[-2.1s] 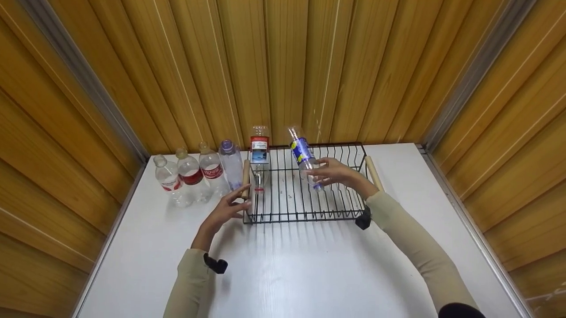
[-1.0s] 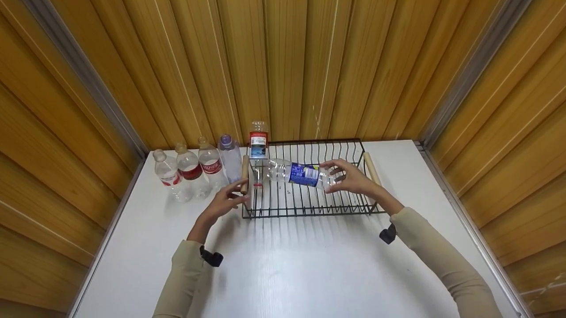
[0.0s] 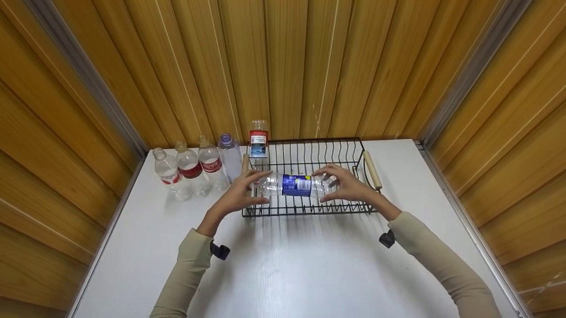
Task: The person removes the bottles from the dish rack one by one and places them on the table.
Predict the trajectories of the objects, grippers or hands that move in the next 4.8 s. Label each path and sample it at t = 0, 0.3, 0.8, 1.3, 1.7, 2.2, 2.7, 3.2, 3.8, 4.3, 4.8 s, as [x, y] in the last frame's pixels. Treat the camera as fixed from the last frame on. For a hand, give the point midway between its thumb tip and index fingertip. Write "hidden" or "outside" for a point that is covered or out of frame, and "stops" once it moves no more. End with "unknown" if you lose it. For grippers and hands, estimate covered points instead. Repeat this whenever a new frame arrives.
clear plastic bottle with blue label: [300, 185] [298, 185] [296, 189] [287, 187] [270, 178] [246, 168] [220, 164] [201, 173] [177, 189] [149, 206] [147, 204]
left hand: [275, 189] [275, 186] [278, 190] [268, 191] [253, 188] [237, 184] [226, 184] [214, 191] [192, 207] [164, 221] [160, 221]
right hand: [321, 192] [320, 192] [319, 193] [336, 181] [358, 173] [376, 169] [378, 173] stops

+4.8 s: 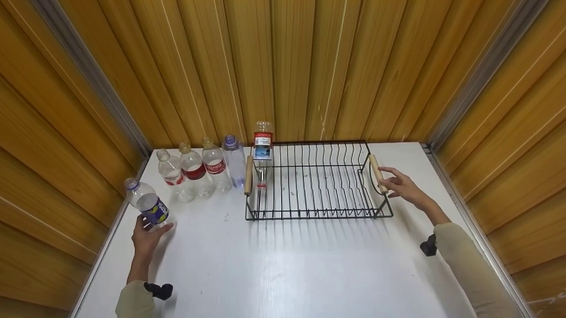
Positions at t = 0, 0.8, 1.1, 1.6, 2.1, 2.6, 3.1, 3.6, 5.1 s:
clear plastic bottle with blue label: [150, 205] [150, 191] [150, 186] [153, 183] stops
left hand: [163, 222] [161, 208] [160, 201] [163, 197] [165, 197] [160, 204] [170, 217] [211, 205] [256, 195]

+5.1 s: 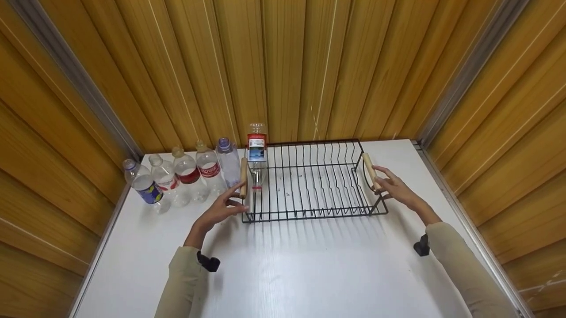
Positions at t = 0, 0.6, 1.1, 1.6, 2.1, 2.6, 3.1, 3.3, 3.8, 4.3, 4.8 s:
clear plastic bottle with red and white picture label: [256, 155] [256, 155] [256, 155] [256, 155] [256, 155] [258, 154] [259, 155] [264, 153] [287, 148] [294, 159] [301, 176]
right hand: [380, 175] [372, 159] [324, 163] [285, 172] [269, 170] [263, 170] [265, 171] [274, 167] [302, 160] [317, 164] [326, 176]

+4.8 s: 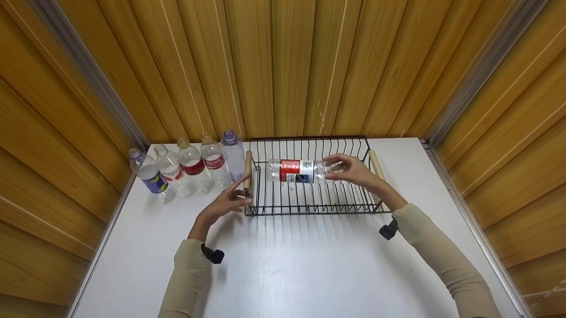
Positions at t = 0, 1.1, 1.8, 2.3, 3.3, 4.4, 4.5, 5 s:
clear plastic bottle with red and white picture label: [305, 171] [304, 189] [303, 194] [290, 192] [238, 182] [170, 175] [164, 177] [146, 198]
left hand: [255, 191] [275, 188] [288, 202] [274, 199] [226, 196] [180, 195] [175, 196] [162, 211]
right hand: [330, 172] [330, 188] [329, 193] [347, 182] [385, 174] [386, 178] stops

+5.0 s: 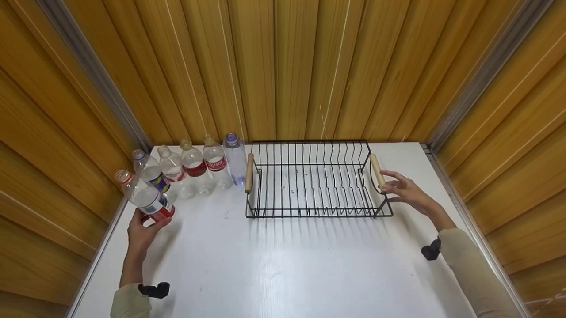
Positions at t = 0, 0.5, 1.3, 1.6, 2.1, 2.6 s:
clear plastic bottle with red and white picture label: [148, 199] [144, 207] [136, 199] [132, 193] [132, 187] [131, 187]
left hand: [163, 212] [155, 221] [145, 212] [141, 206] [141, 201] [143, 202]

